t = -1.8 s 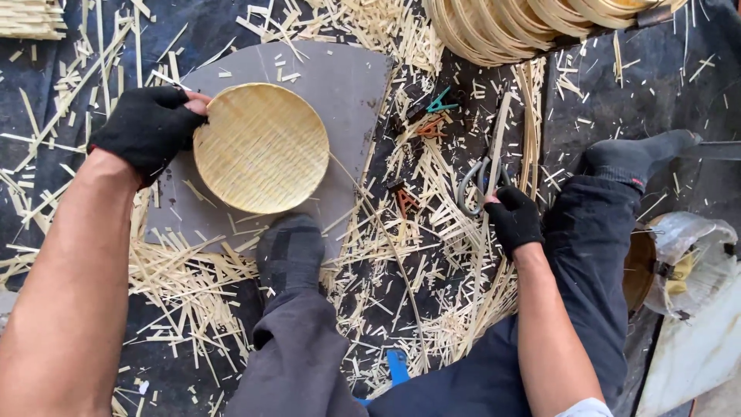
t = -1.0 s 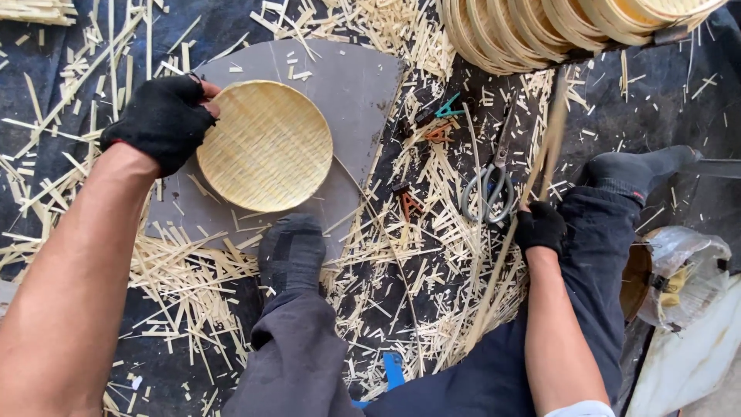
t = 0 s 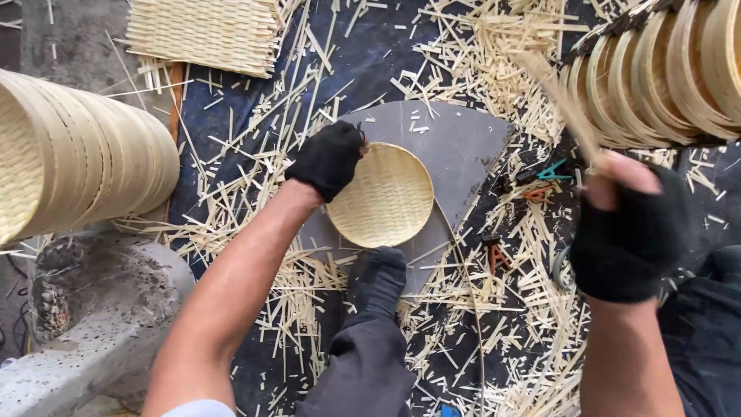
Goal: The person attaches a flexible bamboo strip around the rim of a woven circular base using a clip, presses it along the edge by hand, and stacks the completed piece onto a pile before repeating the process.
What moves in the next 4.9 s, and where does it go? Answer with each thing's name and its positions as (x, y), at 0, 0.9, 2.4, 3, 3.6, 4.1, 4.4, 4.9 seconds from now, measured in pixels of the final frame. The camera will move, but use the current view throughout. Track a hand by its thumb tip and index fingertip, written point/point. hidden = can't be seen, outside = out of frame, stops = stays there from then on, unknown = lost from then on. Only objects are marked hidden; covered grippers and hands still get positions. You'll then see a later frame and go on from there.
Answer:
long flexible bamboo strip: (596, 168) (534, 187) (520, 157) (520, 211) (516, 218) (505, 209) (491, 202) (499, 204)
black binder clip: hidden hidden hidden hidden hidden (531, 153) (482, 149) (394, 139)
left hand: (357, 150)/(362, 148) (374, 144)/(372, 139) (366, 156)/(364, 144) (366, 156)/(365, 143) (365, 155)/(365, 143) (364, 154)/(366, 142) stops
right hand: (602, 178)/(605, 179) (479, 155)/(481, 151) (439, 152)/(443, 147) (502, 162)/(508, 158) (517, 175)/(526, 160) (532, 154)/(532, 165) (475, 152)/(478, 141) (393, 148)/(397, 127)

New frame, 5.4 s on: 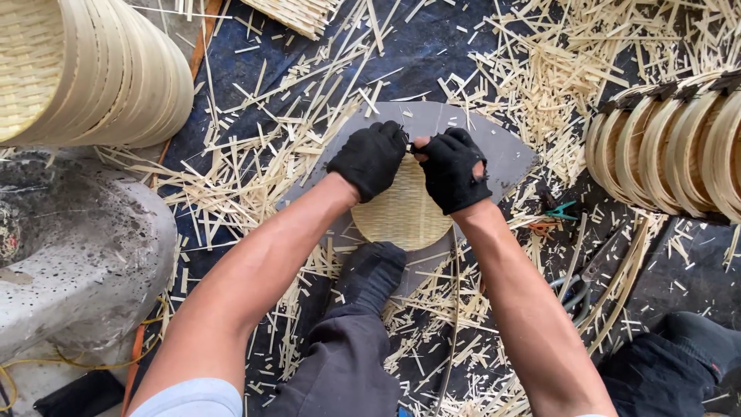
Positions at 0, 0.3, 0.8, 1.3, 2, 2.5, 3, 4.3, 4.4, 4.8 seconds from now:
round woven bamboo tray: (403, 198) (402, 198) (414, 194) (435, 205) (427, 207) (413, 200) (411, 203) (405, 202) stops
long flexible bamboo strip: (521, 222) (518, 221) (554, 207) (571, 173) (564, 239) (476, 240) (469, 206) (449, 187) stops
black binder clip: (411, 147) (411, 146) (408, 140) hidden hidden hidden (357, 201) (359, 231) stops
left hand: (391, 153)/(395, 140) (390, 155)/(393, 141) (390, 157)/(391, 139) (406, 206)/(411, 143) (418, 162)/(419, 153) (393, 157)/(391, 153) (411, 154)/(412, 138) (419, 155)/(420, 142) (419, 157)/(428, 147) (415, 154)/(427, 144)
right hand: (425, 151)/(419, 143) (427, 156)/(416, 147) (464, 165)/(468, 148) (469, 162)/(462, 153) (484, 184)/(494, 184) (447, 161)/(453, 165) (429, 156)/(436, 154) (441, 171)/(446, 169) (443, 171)/(448, 169) (454, 218)/(467, 205)

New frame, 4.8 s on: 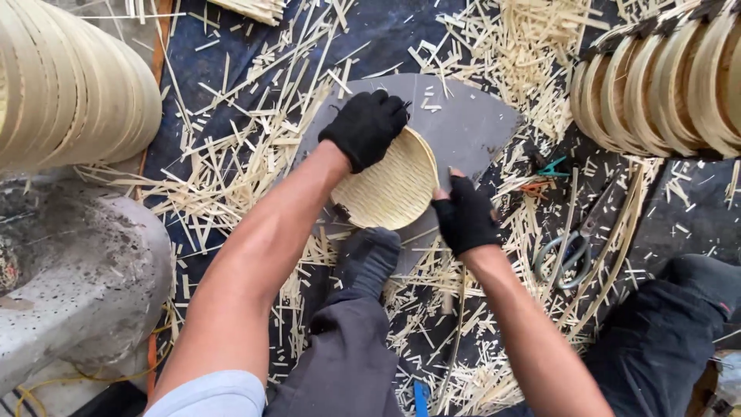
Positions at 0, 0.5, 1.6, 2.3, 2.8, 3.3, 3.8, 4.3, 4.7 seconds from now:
round woven bamboo tray: (386, 177) (404, 172) (394, 178) (393, 181) (388, 182) (395, 184) (394, 180) stops
long flexible bamboo strip: (433, 160) (413, 119) (419, 132) (352, 210) (351, 221) (392, 234) (403, 230) stops
black binder clip: (340, 213) (402, 226) (427, 217) (444, 175) (436, 176) (432, 160) (428, 143) (438, 154) hidden
left hand: (389, 130)/(400, 118) (377, 145)/(373, 129) (382, 132)/(387, 119) (377, 134)/(378, 116) (376, 131)/(380, 115) (374, 139)/(372, 124) (379, 138)/(385, 121) (380, 139)/(385, 122) (384, 139)/(393, 129)
right hand: (438, 190)/(450, 174) (439, 143)/(444, 144) (440, 167)/(447, 156) (403, 131)/(405, 128) (421, 146)/(427, 141) (404, 136)/(401, 134) (424, 147)/(435, 135) (430, 155)/(443, 145) (425, 151)/(421, 138)

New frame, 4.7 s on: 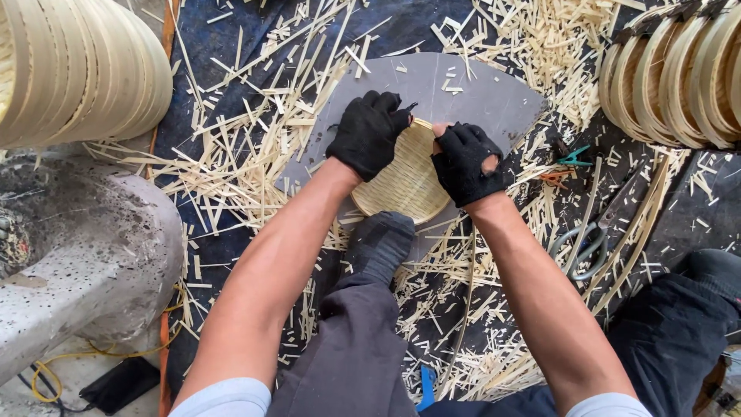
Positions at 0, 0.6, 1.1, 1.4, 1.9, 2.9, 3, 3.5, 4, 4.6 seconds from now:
round woven bamboo tray: (401, 174) (400, 173) (401, 173) (401, 169) (399, 169) (406, 169) (405, 169) (395, 164) (405, 168) (399, 156)
long flexible bamboo strip: (412, 225) (412, 222) (411, 222) (411, 220) (410, 220) (362, 196) (360, 195) (366, 127) (364, 137) (383, 111)
black binder clip: hidden hidden hidden (449, 143) (454, 153) (466, 175) (464, 174) (453, 172) (461, 182) (420, 197)
left hand: (396, 129)/(407, 120) (390, 135)/(405, 123) (404, 123)/(400, 115) (405, 122)/(400, 116) (405, 122)/(398, 114) (371, 135)/(372, 127) (367, 135)/(369, 126) (363, 135)/(369, 125) (361, 145)/(367, 136) (355, 133)/(360, 124)
right hand: (439, 144)/(435, 131) (430, 137)/(433, 127) (429, 129)/(438, 134) (442, 151)/(453, 136) (427, 128)/(425, 115) (413, 122)/(412, 117) (418, 121)/(416, 117) (409, 107)/(405, 100) (410, 115)/(409, 113) (431, 111)/(428, 95)

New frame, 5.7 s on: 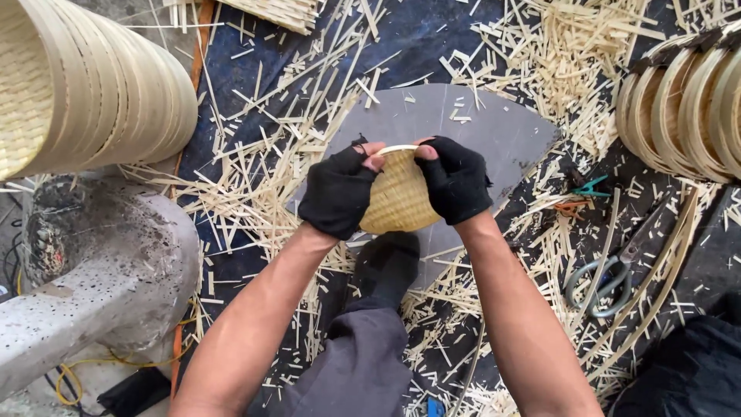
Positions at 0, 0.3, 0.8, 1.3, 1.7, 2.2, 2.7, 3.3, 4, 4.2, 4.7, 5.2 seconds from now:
round woven bamboo tray: (399, 190) (407, 185) (405, 194) (409, 199) (418, 197) (417, 211) (422, 218) (427, 217) (411, 193) (410, 195) (406, 190) (412, 172)
long flexible bamboo strip: (398, 147) (409, 140) (401, 157) (407, 164) (415, 232) (417, 230) (421, 240) (430, 249) (414, 244) (413, 247) (407, 241) (388, 230)
black binder clip: hidden hidden hidden hidden (421, 167) (421, 196) (426, 199) (427, 186) (414, 143) (415, 146) (412, 139) (437, 117)
left hand: (381, 162)/(384, 150) (369, 163)/(376, 150) (390, 170)/(395, 154) (384, 178)/(392, 159) (383, 182)/(390, 157) (398, 201)/(415, 181) (403, 200)/(410, 183) (408, 189)/(414, 180) (374, 214)/(373, 150) (370, 232)/(368, 156) (366, 225)/(356, 153) (345, 158)/(350, 145)
right hand: (422, 152)/(415, 151) (461, 160)/(454, 152) (414, 158)/(412, 155) (423, 166)/(425, 155) (469, 180)/(465, 161) (441, 200)/(431, 184) (446, 203)/(435, 185) (444, 195)/(430, 180) (459, 213)/(458, 164) (453, 227)/(454, 163) (443, 215)/(450, 161) (475, 180)/(469, 170)

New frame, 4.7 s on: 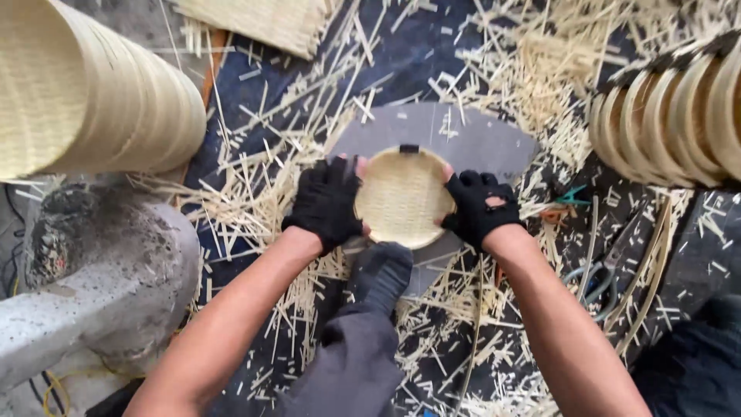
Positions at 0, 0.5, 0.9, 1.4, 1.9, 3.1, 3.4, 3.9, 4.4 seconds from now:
round woven bamboo tray: (404, 198) (408, 179) (410, 180) (394, 212) (383, 174) (394, 195) (393, 200) (397, 190) (406, 194)
long flexible bamboo strip: (405, 247) (386, 234) (374, 232) (362, 263) (351, 219) (345, 211) (344, 214) (387, 144) (400, 145)
black binder clip: (409, 149) (431, 127) (449, 133) (425, 165) (413, 132) (445, 203) (444, 212) (419, 231) (422, 242)
left hand: (366, 232)/(357, 162) (345, 166)/(350, 155) (343, 178)/(351, 172) (342, 174)/(349, 177) (342, 166)/(330, 147) (390, 157)/(393, 143) (396, 157)/(399, 152) (378, 147)/(384, 144) (382, 163)/(397, 143)
right hand: (440, 222)/(445, 171) (467, 185)/(462, 177) (467, 199)/(464, 194) (451, 225)/(447, 223) (429, 188)/(428, 192) (424, 159)/(419, 149) (425, 167)/(418, 167) (445, 153)/(441, 144) (430, 151)/(429, 139)

